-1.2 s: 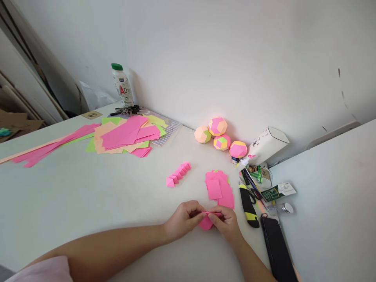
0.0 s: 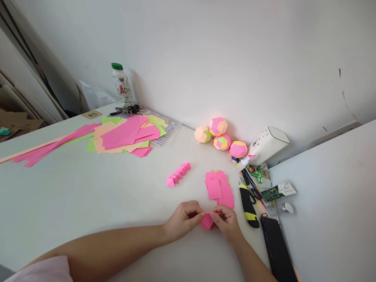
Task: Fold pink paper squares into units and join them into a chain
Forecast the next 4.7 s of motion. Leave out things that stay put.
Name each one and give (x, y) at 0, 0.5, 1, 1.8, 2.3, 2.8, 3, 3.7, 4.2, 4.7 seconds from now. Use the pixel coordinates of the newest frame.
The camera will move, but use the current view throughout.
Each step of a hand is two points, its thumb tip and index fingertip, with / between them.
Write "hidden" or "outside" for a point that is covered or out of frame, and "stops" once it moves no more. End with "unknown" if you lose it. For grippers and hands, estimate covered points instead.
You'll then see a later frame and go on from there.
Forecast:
pink paper square: (207, 221) (204, 224) (206, 224) (207, 217) (204, 224) (209, 217) (209, 220) (209, 211) (208, 220) (206, 215)
left hand: (204, 213)/(204, 223) (202, 219)/(198, 222) (203, 217)/(199, 220) (203, 208)/(198, 212) (202, 218)/(200, 221) (203, 208)/(197, 212) (204, 206)/(200, 211) (205, 210)/(208, 209) stops
right hand: (211, 213)/(210, 218) (207, 217)/(207, 223) (209, 217)/(209, 221) (218, 207)/(218, 210) (208, 216)/(211, 221) (216, 209)/(218, 214) (215, 209)/(217, 214) (212, 211)/(211, 204) (212, 211)/(215, 223) (209, 216)/(211, 223)

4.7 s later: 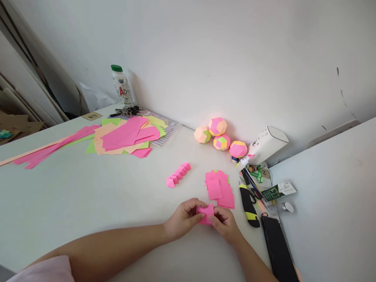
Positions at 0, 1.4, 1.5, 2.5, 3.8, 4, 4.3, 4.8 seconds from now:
pink paper square: (206, 215) (218, 202) stops
right hand: (209, 215)/(211, 223) (219, 205)/(220, 208) stops

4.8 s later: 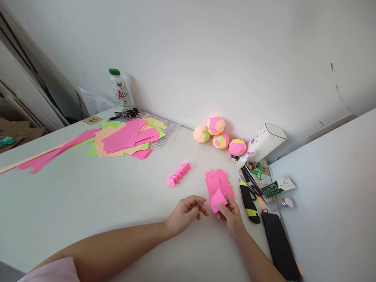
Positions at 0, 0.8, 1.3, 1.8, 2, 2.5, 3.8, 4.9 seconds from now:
pink paper square: (218, 201) (210, 217) (207, 206) (204, 212) (204, 211) (206, 212) stops
left hand: (204, 208)/(206, 202) (205, 222)/(213, 206) (203, 206)/(202, 202) (204, 214)/(211, 203) (204, 214)/(211, 204) (207, 213)/(212, 215) (206, 214)/(204, 224) (207, 213)/(205, 219)
right hand: (219, 203)/(221, 206) (209, 218)/(215, 220) (211, 212)/(212, 214) (209, 213)/(211, 218) (210, 214)/(211, 219) (212, 212)/(212, 211) (212, 210)/(213, 212) (214, 208)/(213, 213)

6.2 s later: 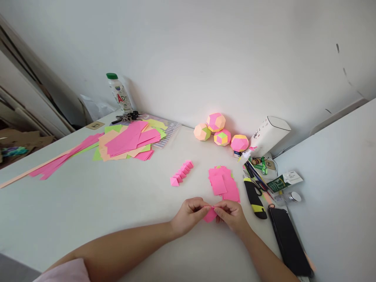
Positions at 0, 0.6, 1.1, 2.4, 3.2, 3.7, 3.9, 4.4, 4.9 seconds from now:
left hand: (210, 207)/(212, 214) (206, 207)/(203, 213) (211, 212)/(207, 219) (208, 203)/(203, 210) (213, 212)/(210, 204) (214, 218)/(215, 215) (211, 214)/(218, 207) (211, 214)/(218, 204) (211, 211)/(215, 211)
right hand: (215, 209)/(213, 210) (214, 209)/(213, 212) (213, 212)/(213, 217) (219, 206)/(220, 212) (215, 207)/(215, 210) (212, 216)/(219, 220) (212, 215)/(216, 219) (214, 213)/(217, 218) (214, 209)/(218, 212)

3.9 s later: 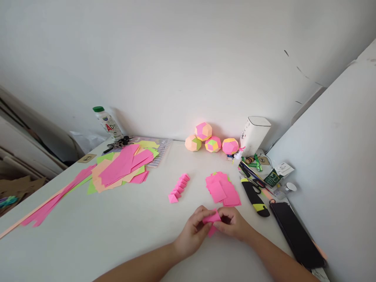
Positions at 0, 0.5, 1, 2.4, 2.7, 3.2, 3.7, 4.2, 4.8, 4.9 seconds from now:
left hand: (211, 223)/(217, 214) (212, 222)/(217, 211) (212, 219)/(216, 219) (213, 218)/(210, 227) (212, 216)/(208, 224) (212, 213)/(206, 217) (213, 216)/(209, 219) stops
right hand: (214, 224)/(219, 227) (215, 221)/(220, 225) (214, 217)/(220, 219) (214, 219)/(212, 220) (215, 216)/(214, 220) (216, 215)/(209, 214) (214, 217)/(207, 213) (214, 217)/(208, 216) (215, 217)/(209, 219) (214, 218)/(209, 221)

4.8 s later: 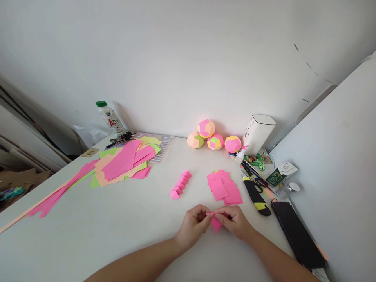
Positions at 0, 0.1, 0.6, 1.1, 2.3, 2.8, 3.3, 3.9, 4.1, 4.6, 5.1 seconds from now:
left hand: (214, 213)/(210, 218) (214, 214)/(211, 218) (207, 209)/(205, 213) (214, 216)/(210, 221) (207, 206)/(206, 206) (208, 208)/(206, 212) (214, 216)/(213, 209) (214, 216)/(213, 211) (214, 216)/(213, 211) (215, 218)/(213, 212) (212, 214)/(214, 216)
right hand: (216, 215)/(211, 217) (215, 215)/(211, 218) (218, 211)/(214, 216) (217, 215)/(216, 221) (219, 210)/(217, 209) (218, 212)/(215, 207) (217, 213)/(213, 208) (216, 214)/(214, 212) (216, 214)/(214, 212) (215, 216)/(212, 213) (215, 216)/(212, 215)

